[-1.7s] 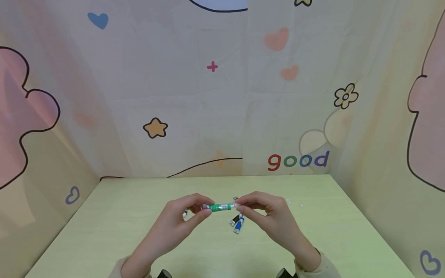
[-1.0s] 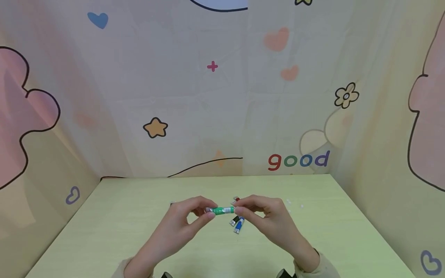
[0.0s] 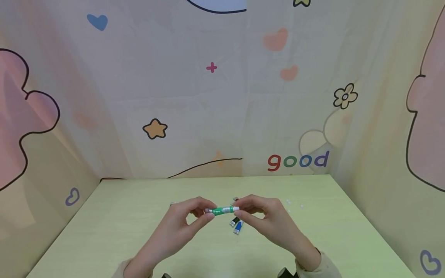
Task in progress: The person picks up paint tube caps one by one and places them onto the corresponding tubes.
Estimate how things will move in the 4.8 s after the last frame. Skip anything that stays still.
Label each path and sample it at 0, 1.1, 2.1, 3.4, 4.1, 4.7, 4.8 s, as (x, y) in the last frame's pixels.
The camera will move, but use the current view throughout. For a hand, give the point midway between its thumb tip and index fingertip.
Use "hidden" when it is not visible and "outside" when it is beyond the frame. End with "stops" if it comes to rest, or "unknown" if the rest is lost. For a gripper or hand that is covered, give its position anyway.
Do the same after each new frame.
light green paint tube: (222, 211) (222, 212) (222, 212) (221, 213) (217, 206) (199, 197) (199, 196)
small white tube cap: (236, 209) (237, 210) (237, 211) (234, 213) (229, 213) (203, 209) (202, 210)
left hand: (219, 208) (219, 209) (219, 209) (220, 209) (212, 197) (201, 186) (202, 185)
right hand: (236, 206) (235, 208) (235, 208) (236, 211) (229, 211) (207, 210) (206, 210)

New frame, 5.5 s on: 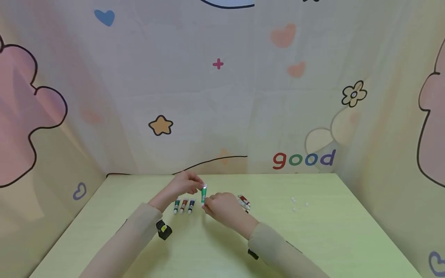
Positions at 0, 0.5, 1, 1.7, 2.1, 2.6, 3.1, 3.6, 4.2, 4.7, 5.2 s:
light green paint tube: (204, 194) (203, 196) (203, 198) (201, 202) (200, 203) stops
small white tube cap: (203, 205) (202, 203) (201, 208) hidden hidden hidden (198, 213) stops
left hand: (207, 182) (206, 185) (206, 189) (205, 193) (204, 195) (204, 195) (203, 188) (212, 194) (217, 202) (224, 208) (226, 214)
right hand: (210, 203) (211, 203) (209, 205) (207, 207) (206, 208) (207, 208) (221, 197) (248, 188) (294, 189) (305, 196) (303, 200)

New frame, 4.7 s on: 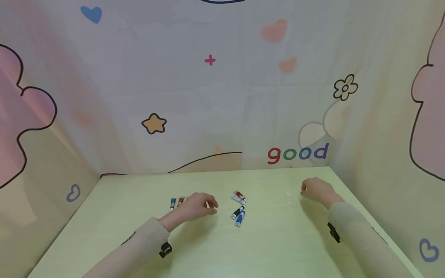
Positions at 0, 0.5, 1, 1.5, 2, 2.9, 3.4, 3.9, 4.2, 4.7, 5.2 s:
blue paint tube: (240, 219) (240, 219) (240, 219) (242, 217) (244, 218) (240, 200) (233, 183) (229, 177) (228, 177) (228, 180) (235, 185)
small white tube cap: (302, 198) (302, 198) (300, 198) hidden hidden (302, 185) (299, 169) (279, 164) (269, 168) (252, 176) (246, 181)
left hand: (220, 205) (222, 210) (230, 212) (243, 214) (245, 214) (239, 197) (234, 180) (229, 174) (227, 173) (224, 174) (229, 179)
right hand: (300, 190) (298, 194) (297, 195) (296, 195) (297, 195) (299, 183) (296, 167) (277, 163) (267, 167) (251, 175) (245, 178)

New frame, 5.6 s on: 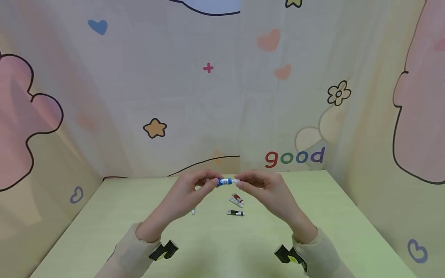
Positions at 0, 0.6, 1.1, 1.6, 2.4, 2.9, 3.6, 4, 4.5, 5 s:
blue paint tube: (224, 181) (223, 187) (223, 189) (223, 190) (224, 190) (223, 189) (223, 193) stops
small white tube cap: (236, 181) (234, 187) (235, 188) (234, 190) (236, 189) (235, 188) (235, 193) (233, 192) (233, 194) (235, 195)
left hand: (223, 179) (223, 182) (223, 184) (223, 185) (226, 186) (224, 185) (224, 188) stops
right hand: (238, 180) (236, 185) (236, 185) (235, 187) (237, 187) (239, 182) (235, 190) (237, 186) (233, 192) (235, 194)

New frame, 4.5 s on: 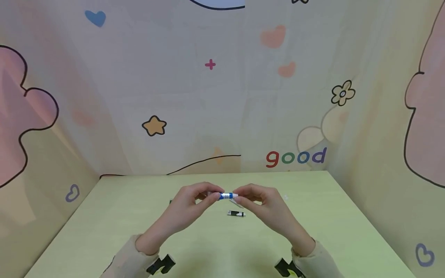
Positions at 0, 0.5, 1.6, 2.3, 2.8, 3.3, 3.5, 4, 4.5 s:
blue paint tube: (224, 196) (225, 197) (223, 197) (215, 193) (211, 191) (207, 194) (205, 196) (203, 201) (202, 202)
small white tube cap: (236, 196) (237, 197) (235, 200) (217, 205) (211, 202) (207, 203) (205, 204) (202, 207) (200, 208)
left hand: (225, 191) (226, 193) (222, 188) (217, 180) (214, 178) (211, 183) (209, 186) (207, 191) (205, 193)
right hand: (235, 194) (237, 196) (235, 198) (219, 206) (213, 202) (211, 203) (210, 204) (207, 207) (205, 208)

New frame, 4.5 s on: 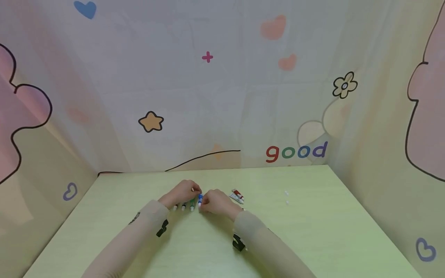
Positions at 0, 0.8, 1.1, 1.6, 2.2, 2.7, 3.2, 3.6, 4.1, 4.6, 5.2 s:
left hand: (204, 189) (204, 190) (204, 191) (205, 190) (206, 180) (216, 183) (228, 192) (235, 201) (238, 206) stops
right hand: (205, 205) (206, 206) (205, 207) (206, 207) (217, 194) (247, 189) (280, 188) (292, 191) (287, 196) stops

